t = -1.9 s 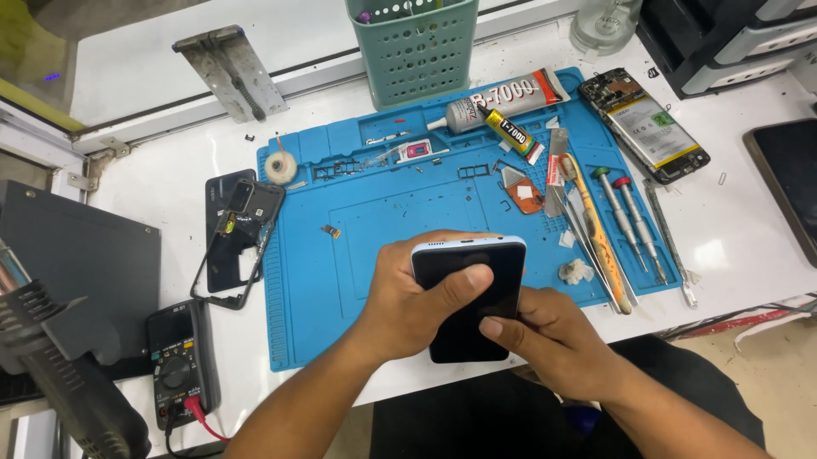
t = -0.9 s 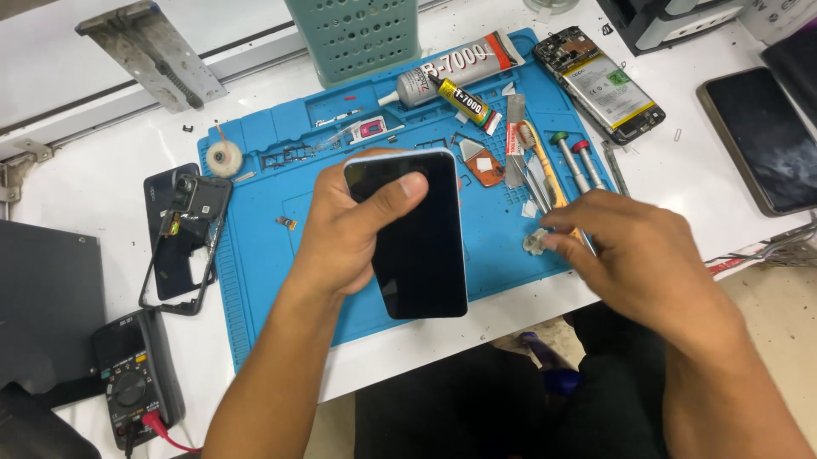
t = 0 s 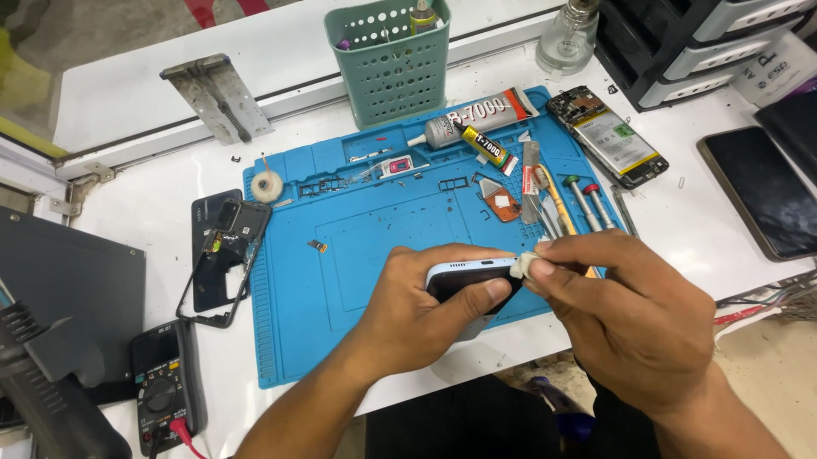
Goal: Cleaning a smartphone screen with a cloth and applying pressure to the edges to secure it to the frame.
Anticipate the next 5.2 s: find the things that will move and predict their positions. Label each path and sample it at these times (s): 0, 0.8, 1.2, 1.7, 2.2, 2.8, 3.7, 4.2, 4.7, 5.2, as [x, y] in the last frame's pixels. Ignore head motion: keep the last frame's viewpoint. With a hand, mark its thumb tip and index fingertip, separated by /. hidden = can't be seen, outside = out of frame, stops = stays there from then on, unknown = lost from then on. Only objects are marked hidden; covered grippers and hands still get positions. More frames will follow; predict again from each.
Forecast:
smartphone with light blue frame: [470, 283] [438, 293] [452, 291] [463, 335] [467, 390] [486, 395] [465, 409] [460, 393] [473, 389] [479, 388]
small white cloth wad: [523, 265] [437, 286] [476, 282] [468, 333] [568, 340] [516, 381] [543, 341] [477, 329] [484, 315] [492, 306]
left hand: [504, 287]/[514, 265] [487, 300]/[496, 291] [491, 294]/[502, 264] [511, 341]/[527, 335] [494, 367]/[498, 338] [533, 397]/[541, 367] [484, 370]/[490, 353] [449, 321]/[457, 306] [468, 321]/[473, 312] [477, 320]/[454, 343]
right hand: [541, 278]/[535, 278] [475, 313]/[447, 295] [520, 298]/[487, 288] [505, 381]/[485, 341] [600, 365]/[583, 356] [551, 426]/[519, 389] [576, 360]/[554, 351] [517, 365]/[489, 343] [531, 340]/[498, 328] [534, 324]/[501, 319]

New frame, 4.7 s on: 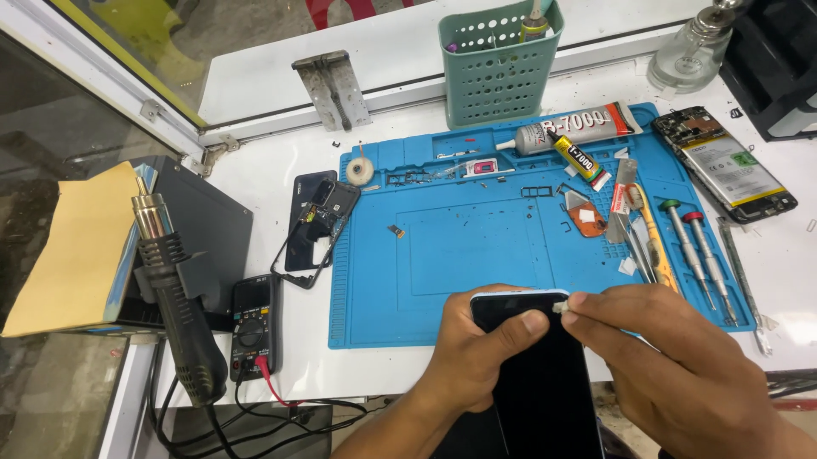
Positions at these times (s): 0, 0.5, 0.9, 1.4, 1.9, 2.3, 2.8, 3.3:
smartphone with light blue frame: [536, 380] [544, 379] [528, 340] [526, 344] [534, 370] [545, 370] [530, 342] [499, 287]
small white cloth wad: [562, 307] [570, 303] [562, 322] [564, 376] [565, 367] [575, 306] [566, 318] [556, 370]
left hand: [542, 314]/[546, 309] [552, 314]/[523, 332] [524, 276]/[544, 282] [513, 274]/[537, 277] [526, 291]/[549, 294] [540, 287]/[548, 284] [522, 261]/[545, 266] [482, 213]/[513, 219]
right hand: [608, 340]/[574, 322] [611, 329]/[578, 317] [585, 351]/[565, 339] [606, 415]/[568, 395] [591, 395]/[572, 381] [606, 322]/[584, 316] [606, 335]/[573, 332] [606, 393]/[569, 370]

